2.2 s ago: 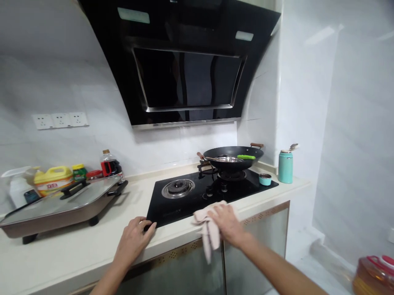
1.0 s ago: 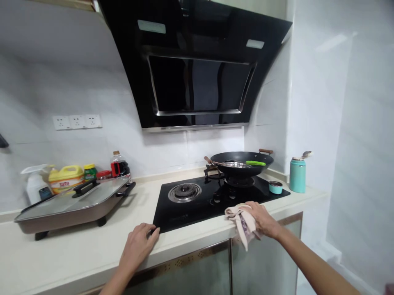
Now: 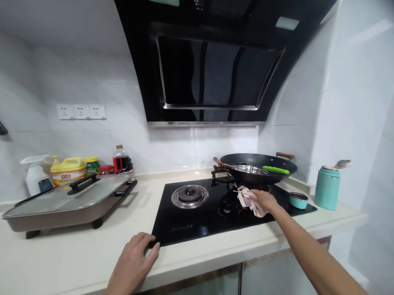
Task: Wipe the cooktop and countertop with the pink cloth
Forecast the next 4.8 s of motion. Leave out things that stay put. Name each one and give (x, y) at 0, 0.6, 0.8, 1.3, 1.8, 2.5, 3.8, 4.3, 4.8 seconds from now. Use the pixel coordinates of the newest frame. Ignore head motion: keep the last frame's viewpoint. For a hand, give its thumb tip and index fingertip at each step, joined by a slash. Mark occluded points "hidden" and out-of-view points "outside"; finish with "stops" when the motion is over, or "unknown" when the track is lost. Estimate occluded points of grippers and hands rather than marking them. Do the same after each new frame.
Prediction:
pink cloth: (249, 201) (218, 199) (211, 199) (201, 217) (237, 231) (245, 225) (194, 231) (210, 223) (208, 214)

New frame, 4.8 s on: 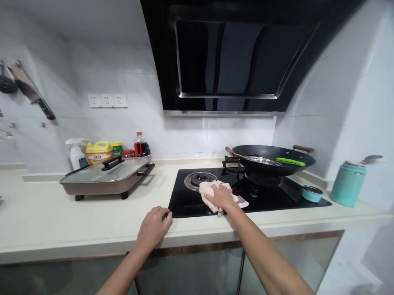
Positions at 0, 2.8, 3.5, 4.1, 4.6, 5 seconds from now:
pink cloth: (217, 197) hidden (181, 209) (209, 194) (205, 206) (240, 207)
left hand: (169, 213)/(170, 216) (171, 217)/(172, 216) (159, 204)/(160, 203) (164, 206)/(165, 216) (166, 206)/(167, 212) (165, 206)/(165, 212)

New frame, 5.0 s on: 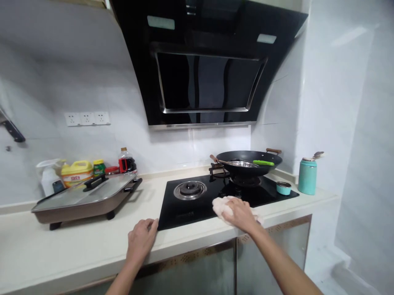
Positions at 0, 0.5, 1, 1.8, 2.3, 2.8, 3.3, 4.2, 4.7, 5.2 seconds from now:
pink cloth: (228, 209) (258, 207) (174, 235) (271, 207) (219, 230) (156, 247) (211, 234) (240, 238) (248, 243) (250, 245)
left hand: (156, 220)/(157, 226) (158, 218)/(159, 224) (150, 215)/(152, 223) (151, 217)/(153, 225) (151, 220)/(153, 224) (115, 231)/(115, 235) (114, 232)/(114, 238) stops
right hand: (224, 212)/(224, 206) (251, 207)/(257, 205) (151, 255)/(158, 234) (265, 206)/(266, 202) (210, 232)/(212, 228) (138, 260)/(145, 246) (203, 235)/(203, 221) (245, 242)/(233, 229) (248, 245)/(238, 227) (245, 239)/(236, 225)

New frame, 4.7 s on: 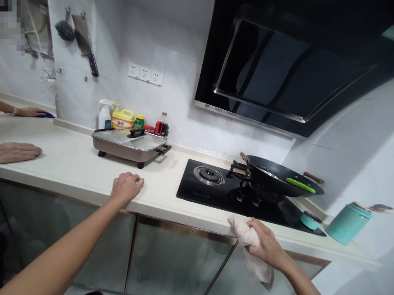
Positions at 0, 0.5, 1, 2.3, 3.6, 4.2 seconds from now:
pink cloth: (251, 246) (254, 249) (251, 241) (214, 230) (183, 218) (245, 237)
right hand: (251, 247)/(245, 228) (251, 241)/(245, 225) (249, 236)/(246, 222) (209, 226)/(214, 218) (175, 223)/(185, 207) (245, 233)/(247, 226)

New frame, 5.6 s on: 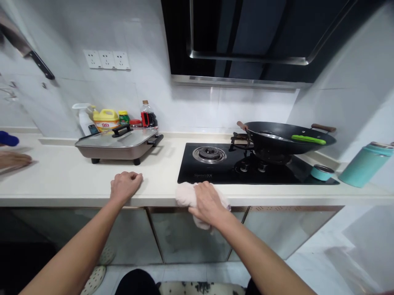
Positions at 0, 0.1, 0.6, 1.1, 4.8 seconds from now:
pink cloth: (196, 202) (209, 202) (242, 206) (209, 205) (242, 245)
left hand: (140, 175)/(139, 180) (141, 175)/(140, 180) (144, 176)/(143, 179) (145, 175)/(144, 179) (221, 217)/(223, 221)
right hand: (190, 208)/(194, 194) (204, 206)/(206, 193) (238, 202)/(238, 195) (203, 203)/(208, 196) (248, 227)/(241, 226)

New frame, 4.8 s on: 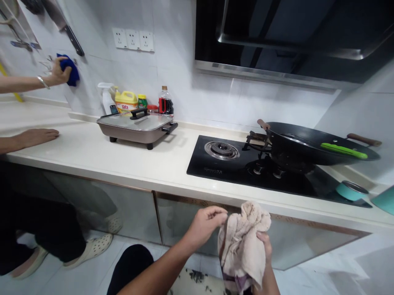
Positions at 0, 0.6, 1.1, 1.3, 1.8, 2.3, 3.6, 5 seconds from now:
pink cloth: (244, 246) (245, 245) (227, 230) (223, 227) (224, 244) (237, 235) (170, 179) (174, 180)
left hand: (227, 215)/(227, 218) (223, 217)/(225, 214) (210, 213)/(208, 216) (203, 215)/(201, 211) (234, 253)/(226, 218) (238, 234)/(229, 209) unknown
right hand: (253, 230)/(246, 227) (251, 232)/(245, 230) (239, 221)/(235, 213) (240, 222)/(234, 214) (227, 225)/(221, 219) (247, 237)/(247, 223) (169, 192)/(176, 178) (176, 191)/(182, 178)

